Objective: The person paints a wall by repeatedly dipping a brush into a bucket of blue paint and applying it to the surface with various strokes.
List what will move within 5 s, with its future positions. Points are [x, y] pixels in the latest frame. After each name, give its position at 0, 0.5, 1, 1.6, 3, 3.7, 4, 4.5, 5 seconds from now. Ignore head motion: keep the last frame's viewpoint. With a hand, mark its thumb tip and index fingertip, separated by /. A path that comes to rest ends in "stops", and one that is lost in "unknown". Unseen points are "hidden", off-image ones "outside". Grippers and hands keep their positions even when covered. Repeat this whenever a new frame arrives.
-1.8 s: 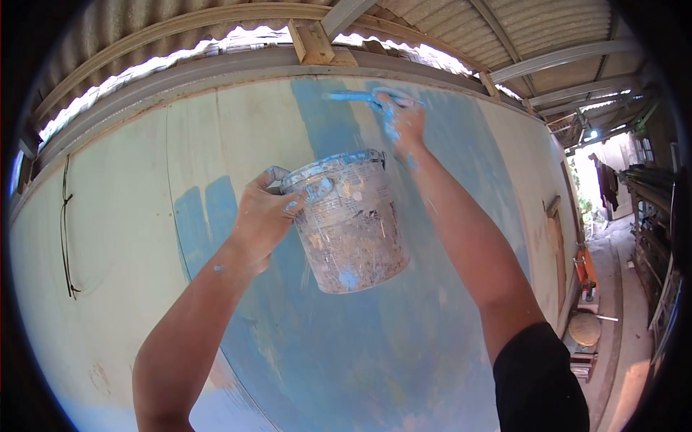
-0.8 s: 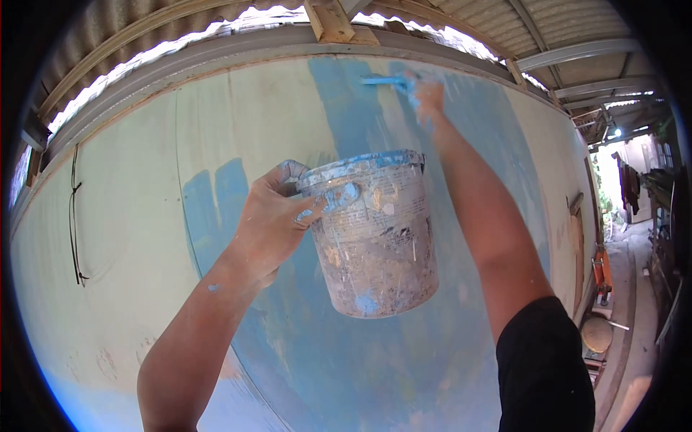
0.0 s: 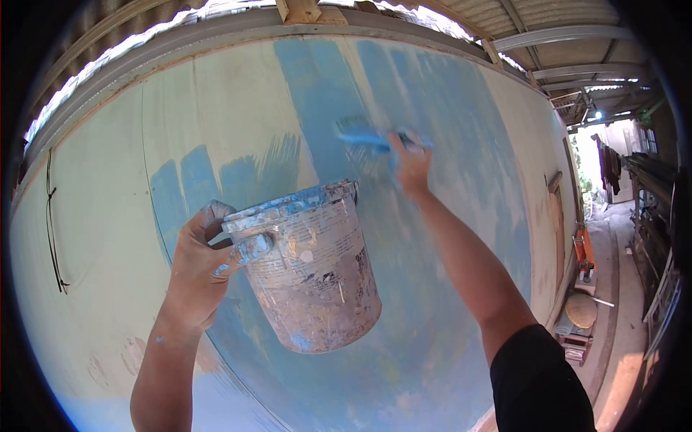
paint-splattered bucket: [308, 268] [315, 290] [323, 324] [339, 359] [325, 386] [353, 405] [378, 406] [395, 412] [372, 390]
blue paintbrush: [378, 138] [381, 140] [398, 158] [421, 196] [361, 210] [417, 343] [391, 407] [401, 420] [399, 363]
left hand: [260, 238]/[244, 228] [272, 272]/[254, 251] [283, 328]/[266, 288] [315, 386]/[289, 341] [318, 415]/[300, 376] outside/[329, 413] outside/[356, 423] outside [365, 419]/[350, 399]
right hand: [383, 134]/[388, 134] [398, 131]/[398, 136] [416, 151]/[416, 155] [435, 194]/[434, 193] [376, 209]/[374, 208] [427, 337]/[428, 330] [399, 414]/[395, 399] [407, 428]/[406, 415] [411, 371]/[412, 356]

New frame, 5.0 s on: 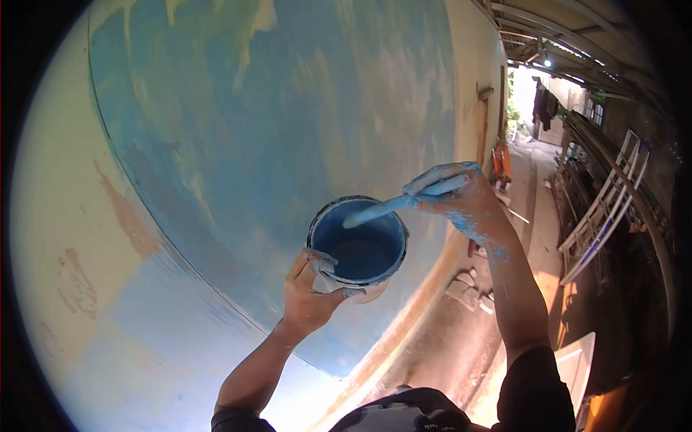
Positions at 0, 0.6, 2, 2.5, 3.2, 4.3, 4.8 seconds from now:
paint-splattered bucket: [358, 247] [351, 158] [357, 43] [348, 45] [347, 47] [351, 41] [351, 39]
blue paintbrush: [400, 202] [394, 86] outside outside outside outside [378, 9]
left hand: [355, 286]/[337, 262] [336, 173]/[318, 141] outside outside [316, 4]/[299, 4] [323, 12]/[300, 10] [320, 13]/[306, 7]
right hand: [416, 209]/[414, 193] [409, 85]/[406, 74] outside outside outside outside outside

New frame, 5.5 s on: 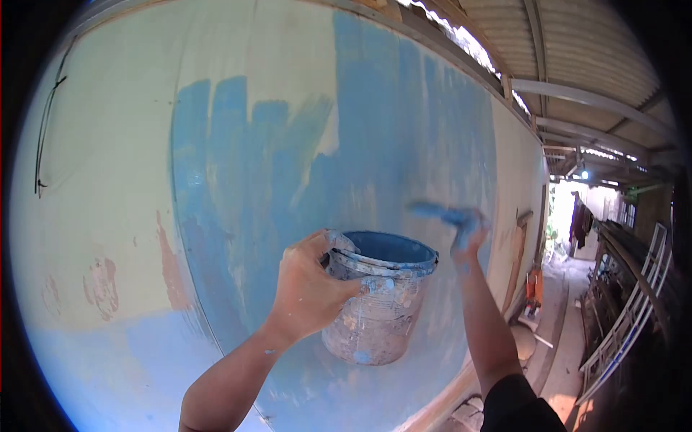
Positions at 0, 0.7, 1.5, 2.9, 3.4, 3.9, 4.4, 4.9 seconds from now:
paint-splattered bucket: [376, 297] [365, 325] [386, 353] [372, 376] [389, 348] stops
blue paintbrush: [446, 214] [438, 253] [441, 310] [419, 362] [444, 245] [426, 270] [426, 315] [430, 235]
left hand: [357, 284]/[349, 260] [355, 336]/[341, 313] [373, 385]/[365, 367] [369, 395]/[359, 379] [378, 364]/[364, 350] [371, 366]/[360, 352] [373, 365]/[362, 352] [374, 362]/[365, 349]
right hand: [468, 208]/[460, 211] [458, 244]/[450, 251] [461, 312]/[459, 299] [445, 367]/[435, 364] [459, 254]/[455, 251] [439, 259]/[438, 265] [439, 309]/[435, 311] [442, 235]/[438, 236]

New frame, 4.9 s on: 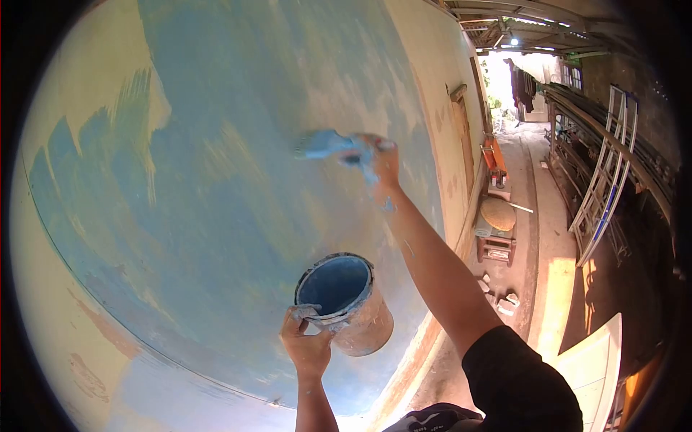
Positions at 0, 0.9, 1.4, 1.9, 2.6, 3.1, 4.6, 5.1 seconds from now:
paint-splattered bucket: [344, 302] [345, 300] [339, 304] [332, 305] [326, 293] [323, 288] [351, 294] [354, 294]
blue paintbrush: [341, 145] [373, 222] [352, 153] [373, 228] [326, 302] [330, 277] [352, 164] [379, 200]
left hand: [338, 322]/[320, 312] [340, 321]/[322, 310] [338, 324]/[316, 315] [333, 327]/[310, 317] [328, 337]/[311, 326] [328, 331]/[307, 318] [341, 305]/[329, 295] [343, 308]/[330, 298]
right hand: [356, 140]/[352, 142] [385, 212]/[379, 212] [366, 155]/[361, 157] [381, 221]/[378, 222] [336, 302]/[328, 293] [338, 284]/[332, 273] [370, 162]/[366, 161] [386, 181]/[389, 186]

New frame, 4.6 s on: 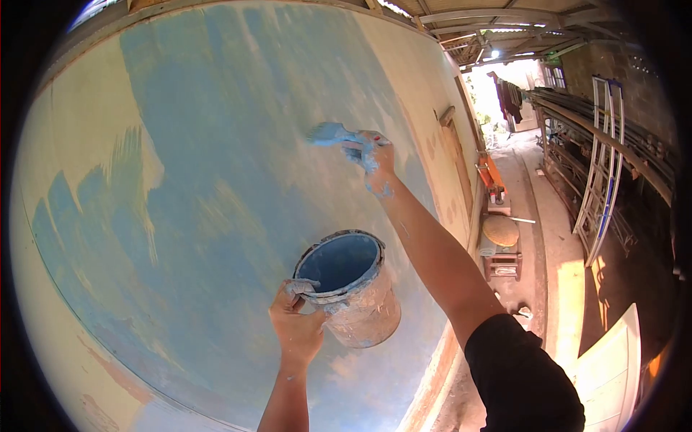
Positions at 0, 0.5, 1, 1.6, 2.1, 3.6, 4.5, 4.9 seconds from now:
paint-splattered bucket: [349, 287] [354, 287] [356, 282] [353, 285] [350, 287] [361, 282] [355, 265] [358, 263]
blue paintbrush: [344, 137] [378, 188] [376, 174] [348, 118] [358, 179] [394, 222] [382, 172] [413, 260]
left hand: [337, 305]/[319, 289] [339, 309]/[321, 294] [344, 306]/[324, 293] [338, 309]/[319, 293] [335, 311]/[317, 294] [350, 302]/[331, 287] [353, 290]/[334, 270] [350, 286]/[330, 272]
right hand: [364, 131]/[359, 134] [383, 164]/[388, 172] [391, 164]/[387, 170] [365, 107]/[357, 111] [359, 158]/[366, 166] [401, 209]/[398, 217] [398, 170]/[390, 172] [420, 249]/[415, 253]

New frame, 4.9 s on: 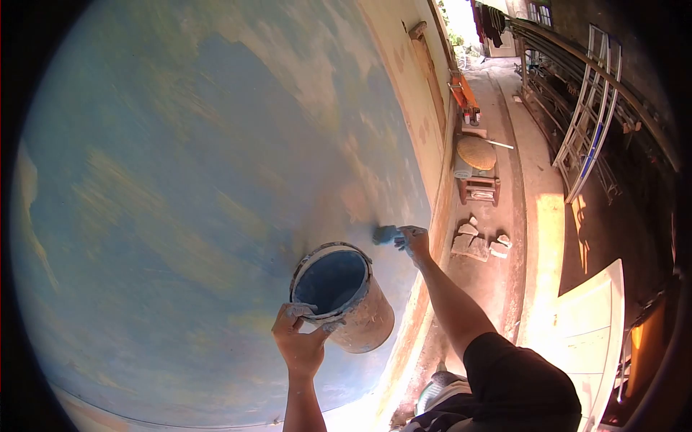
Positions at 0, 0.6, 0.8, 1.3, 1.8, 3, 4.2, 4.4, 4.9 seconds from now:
paint-splattered bucket: [342, 295] [343, 302] [346, 304] [347, 311] [346, 314] [358, 336] [364, 337] [360, 339] [357, 355]
blue paintbrush: [393, 233] [294, 89] [351, 161] [327, 95] [382, 194] [309, 119] [382, 353] [380, 342] [361, 352]
left hand: [338, 318]/[318, 311] [336, 318]/[315, 311] [336, 321]/[319, 316] [339, 324]/[323, 318] [337, 328]/[321, 321] [347, 351]/[328, 345] [365, 369]/[352, 372] [362, 373]/[350, 372] [365, 377]/[338, 378]
right hand: [399, 222]/[394, 224] [311, 81]/[305, 83] [369, 157]/[362, 154] [337, 87]/[337, 89] [379, 172]/[380, 176] [323, 107]/[318, 109] [397, 354]/[383, 341] [392, 341]/[379, 330] [382, 351]/[363, 344]

